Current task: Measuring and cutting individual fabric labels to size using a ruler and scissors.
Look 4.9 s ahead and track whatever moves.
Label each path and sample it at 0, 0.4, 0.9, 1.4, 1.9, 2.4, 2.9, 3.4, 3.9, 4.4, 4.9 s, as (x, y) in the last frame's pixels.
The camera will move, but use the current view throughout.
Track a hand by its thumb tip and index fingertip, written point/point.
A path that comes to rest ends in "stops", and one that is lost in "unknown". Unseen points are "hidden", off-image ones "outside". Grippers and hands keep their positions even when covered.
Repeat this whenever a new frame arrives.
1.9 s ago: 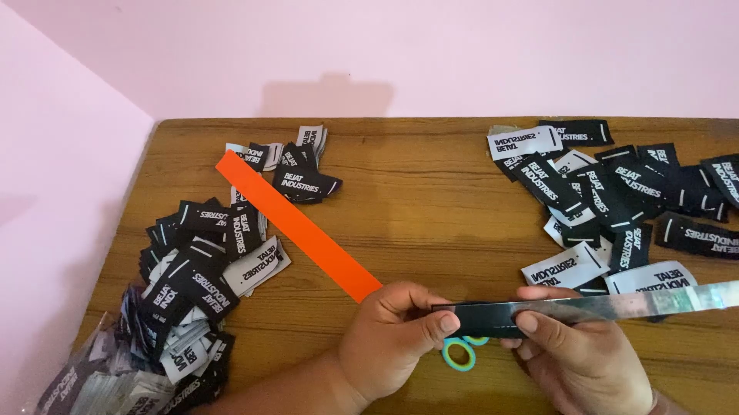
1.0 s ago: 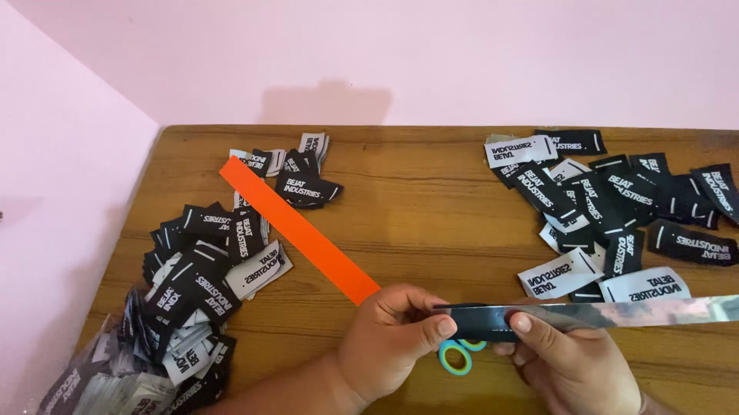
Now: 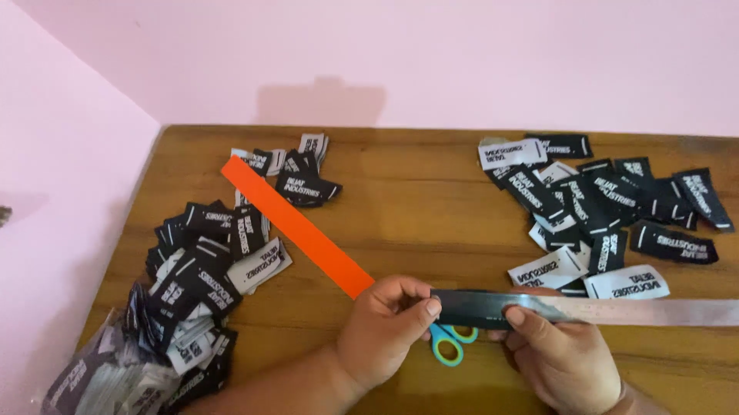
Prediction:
steel ruler: (600, 311) (599, 298) (613, 291) (617, 299) (624, 308) (619, 301) (649, 319) (645, 300) (635, 278) (631, 297) (658, 315)
black fabric label: (471, 311) (471, 299) (472, 292) (469, 294) (473, 297) (469, 292) (473, 288) (475, 287) (479, 317) (472, 298) (481, 318)
left hand: (435, 306)/(429, 300) (436, 296)/(431, 291) (435, 285)/(431, 282) (436, 285)/(432, 282) (436, 286)/(432, 284) (434, 283)/(430, 281) (437, 273)/(430, 269) (437, 273)/(436, 266) (471, 310)/(476, 284) (458, 287)/(457, 281) (470, 306)/(468, 292)
right hand: (514, 311)/(502, 308) (512, 296)/(506, 296) (508, 289)/(525, 286) (510, 289)/(524, 284) (509, 295)/(521, 292) (506, 290)/(523, 283) (508, 292)/(511, 289) (518, 290)/(515, 277) (508, 310)/(493, 277) (533, 291)/(519, 265) (504, 306)/(485, 296)

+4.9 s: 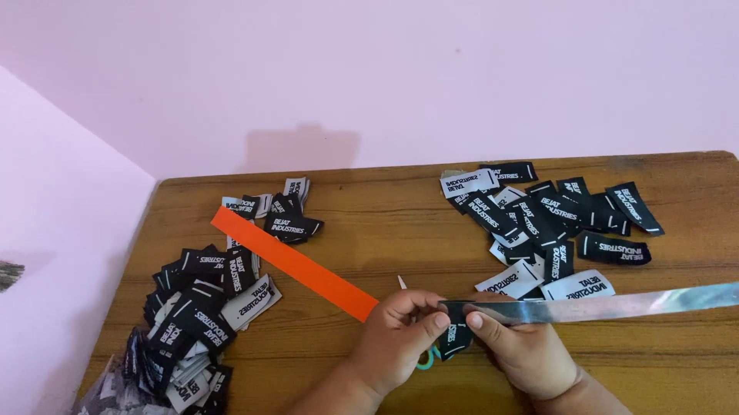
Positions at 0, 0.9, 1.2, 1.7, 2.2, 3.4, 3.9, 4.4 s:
steel ruler: (595, 309) (596, 309) (597, 307) (593, 309) (588, 311) (588, 297) (597, 308) (580, 313)
black fabric label: (455, 330) (456, 328) (456, 326) (454, 327) (455, 329) (463, 336) (463, 328) (442, 305)
left hand: (444, 320)/(441, 307) (440, 312)/(443, 304) (439, 309)/(442, 301) (438, 309)/(441, 303) (442, 313)/(442, 305) (447, 315)/(443, 310) (432, 308)/(442, 293) (421, 297)/(428, 291)
right hand: (472, 316)/(456, 309) (477, 316)/(464, 307) (482, 309)/(470, 299) (474, 310)/(460, 306) (476, 313)/(462, 306) (478, 319)/(465, 294) (477, 308)/(468, 290) (479, 316)/(465, 278)

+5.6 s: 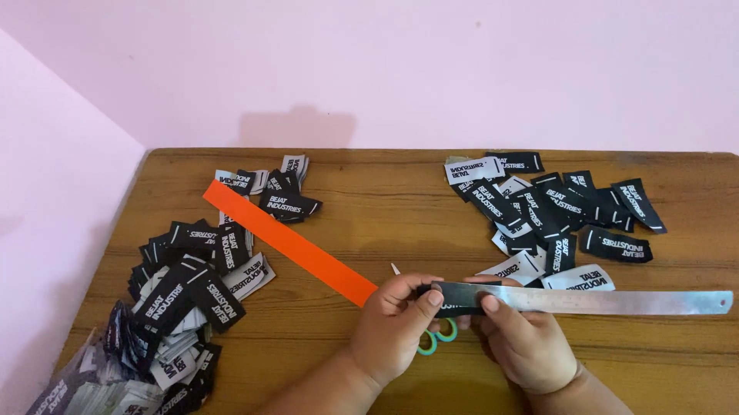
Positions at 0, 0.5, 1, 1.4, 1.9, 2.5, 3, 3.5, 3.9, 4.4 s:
left hand: (438, 297)/(440, 285) (435, 293)/(434, 290) (428, 285)/(432, 284) (429, 287)/(428, 284) (428, 286)/(429, 278) (424, 283)/(428, 273) (424, 283)/(427, 277) stops
right hand: (489, 298)/(467, 285) (481, 298)/(478, 288) (503, 292)/(485, 283) (502, 293)/(489, 282) (499, 293)/(486, 280) (496, 289)/(477, 286) stops

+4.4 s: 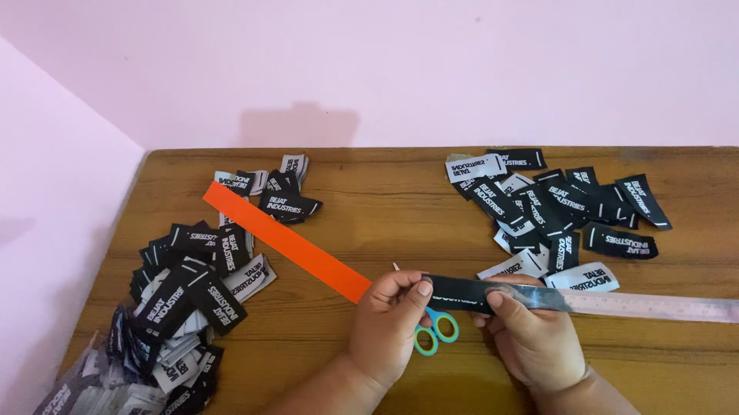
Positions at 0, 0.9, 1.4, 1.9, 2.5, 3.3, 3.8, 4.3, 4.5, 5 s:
blue-handled scissors: (427, 316) (427, 316) (433, 311) (447, 292) (452, 305) (449, 324) (448, 324) (439, 318) (446, 313) (442, 317)
black fabric label: (458, 295) (420, 285) (404, 283) (403, 283) (417, 303) stops
left hand: (426, 287)/(426, 279) (408, 278)/(406, 273) (406, 272)/(397, 267) (402, 271)/(392, 270) (434, 302)/(422, 287) (426, 289)/(427, 293) (426, 296)/(428, 300) (419, 288)/(417, 299) (419, 293)/(418, 299) (425, 296)/(422, 304)
right hand: (493, 295)/(479, 285) (482, 298)/(484, 293) (439, 334)/(446, 321) (473, 309)/(473, 310) (452, 336)/(458, 315) (445, 378)/(444, 358) (443, 378)/(424, 344) (436, 363)/(415, 336) (439, 364)/(420, 337) (436, 365)/(419, 343)

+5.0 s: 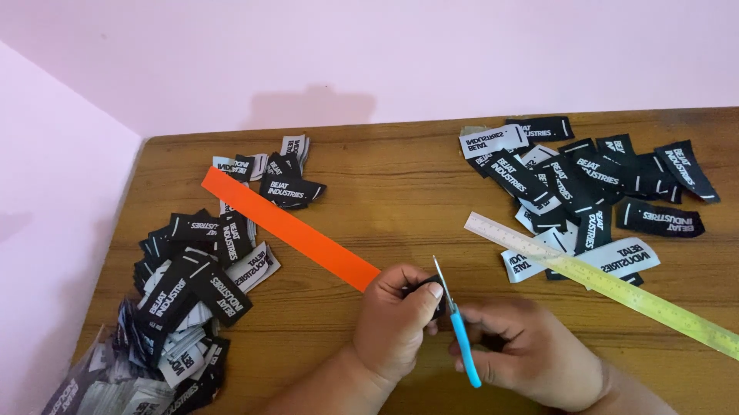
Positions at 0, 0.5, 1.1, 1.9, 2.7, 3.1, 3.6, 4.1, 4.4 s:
steel ruler: (608, 286) (608, 286) (608, 286) (608, 286) (608, 286) (608, 286) (608, 286) (581, 292) (580, 277)
blue-handled scissors: (454, 312) (457, 318) (464, 320) (461, 322) (459, 289) (463, 309) (455, 330) stops
black fabric label: (428, 295) (428, 297) (430, 301) (430, 303) (418, 282) (421, 273) stops
left hand: (436, 287)/(433, 296) (438, 289)/(433, 299) (437, 294)/(432, 302) (439, 297)/(431, 304) (413, 261)/(421, 286) (420, 258)/(431, 269) (429, 267)/(428, 270) (426, 265)/(434, 271) (422, 270)/(434, 252)
right hand: (449, 363)/(430, 339) (453, 373)/(451, 359) (463, 373)/(435, 338) (465, 380)/(443, 347) (470, 316)/(466, 281) (474, 330)/(473, 296) (509, 301)/(503, 298) (539, 279)/(541, 268) (548, 268)/(543, 247)

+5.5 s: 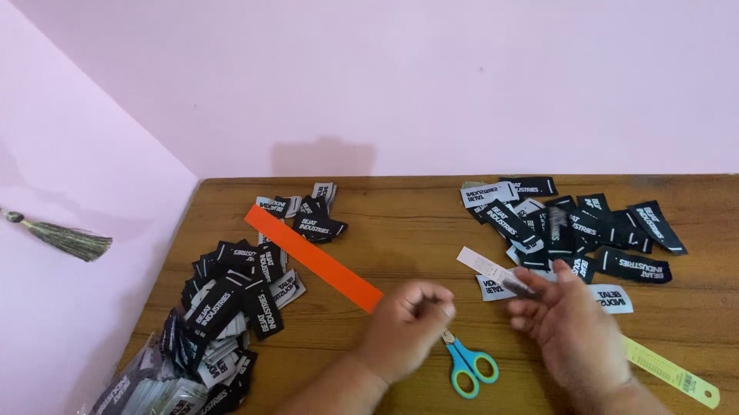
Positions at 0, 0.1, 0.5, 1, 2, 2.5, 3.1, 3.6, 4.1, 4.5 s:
steel ruler: (589, 324) (589, 324) (583, 324) (586, 325) (554, 332) (554, 331) (537, 345) (546, 344) (559, 285) (593, 344)
black fabric label: (320, 228) (320, 228) (322, 229) (317, 231) (393, 256) (402, 277) (416, 284) (434, 305) (419, 298) (466, 331)
left hand: (450, 309)/(452, 302) (409, 274)/(414, 267) (343, 246)/(333, 226) (318, 237)/(328, 232) (389, 271)/(365, 266) (406, 275)/(388, 277) (418, 280)/(430, 272) (432, 295)/(450, 287) (412, 274)/(423, 278) (464, 321)/(480, 331)
right hand: (566, 271)/(549, 259) (503, 311)/(497, 296) (531, 305)/(529, 288) (527, 295)/(531, 301) (480, 325)/(501, 301) (475, 330)/(506, 290) (489, 317)/(508, 322) (491, 315)/(494, 299) (459, 374)/(461, 374) (499, 323)/(487, 346)

